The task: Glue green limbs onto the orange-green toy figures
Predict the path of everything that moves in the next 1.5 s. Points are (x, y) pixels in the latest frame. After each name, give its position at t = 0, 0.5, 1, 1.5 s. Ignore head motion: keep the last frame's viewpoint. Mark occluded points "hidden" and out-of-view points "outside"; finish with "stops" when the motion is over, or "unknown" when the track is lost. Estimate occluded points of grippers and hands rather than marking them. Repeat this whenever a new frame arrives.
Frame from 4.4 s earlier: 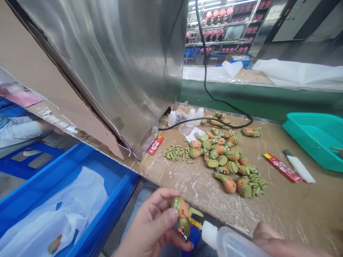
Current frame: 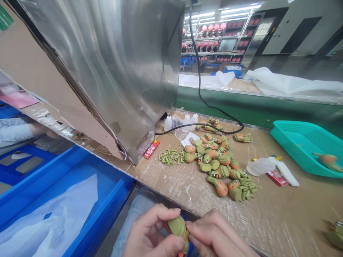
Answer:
orange-green toy figure: hidden hidden (267, 222) outside

